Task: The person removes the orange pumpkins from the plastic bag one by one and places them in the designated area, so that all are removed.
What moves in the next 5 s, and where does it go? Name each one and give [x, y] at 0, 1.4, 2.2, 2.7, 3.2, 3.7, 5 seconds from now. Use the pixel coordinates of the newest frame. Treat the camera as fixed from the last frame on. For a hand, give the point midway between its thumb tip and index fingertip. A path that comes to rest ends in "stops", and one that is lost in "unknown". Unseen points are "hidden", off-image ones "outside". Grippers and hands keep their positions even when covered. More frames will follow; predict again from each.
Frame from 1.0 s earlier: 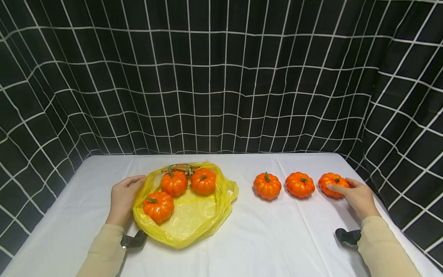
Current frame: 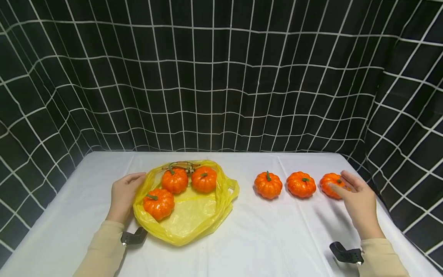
small orange pumpkin: [159, 204] [159, 204] [159, 204] [159, 204] [158, 203] [158, 203] [201, 201]
right hand: [333, 172] [227, 181] [191, 190] [180, 192] [176, 194] [175, 196] [213, 193]

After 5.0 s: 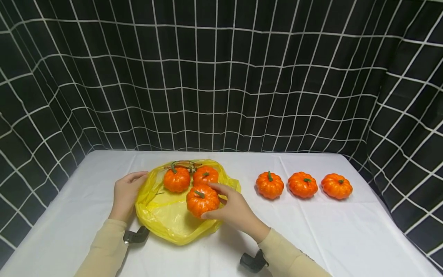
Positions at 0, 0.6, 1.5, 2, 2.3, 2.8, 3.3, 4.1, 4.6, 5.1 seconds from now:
small orange pumpkin: [203, 201] [229, 205] [261, 213] [274, 218] [279, 219] stops
right hand: [215, 193] [240, 197] [270, 203] [281, 208] [285, 209] [288, 210] [289, 211] [263, 196] [219, 186] [194, 178]

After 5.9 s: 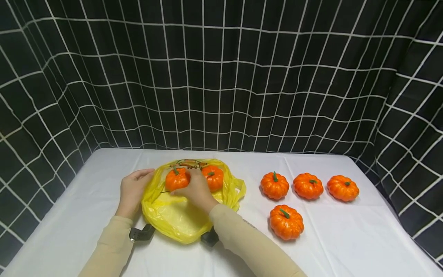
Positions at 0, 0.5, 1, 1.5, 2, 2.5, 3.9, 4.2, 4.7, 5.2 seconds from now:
small orange pumpkin: [178, 181] [176, 181] [176, 182] [185, 186] [207, 188] [233, 189] [298, 196] [312, 200] [328, 208] [332, 216]
right hand: [192, 176] [191, 176] [191, 176] [199, 179] [219, 181] [242, 181] [304, 188] [317, 191] [332, 198] [337, 205]

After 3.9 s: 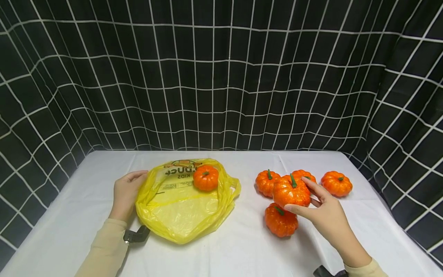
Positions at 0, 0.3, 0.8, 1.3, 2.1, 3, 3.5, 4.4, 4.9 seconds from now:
small orange pumpkin: [291, 193] [305, 196] [321, 204] [326, 212] [325, 218] stops
right hand: [298, 185] [311, 188] [325, 194] [331, 201] [328, 206] [329, 204] [329, 191] [231, 171] [215, 169]

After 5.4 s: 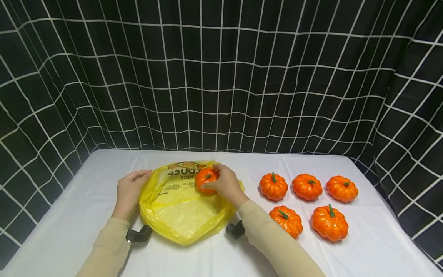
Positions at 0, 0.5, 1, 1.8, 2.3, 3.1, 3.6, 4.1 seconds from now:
small orange pumpkin: [208, 181] [204, 182] [205, 176] [263, 179] [303, 185] [354, 200] [368, 212] [369, 218]
right hand: [218, 172] [216, 176] [218, 170] [271, 173] [309, 179] [357, 190] [373, 201] [373, 207]

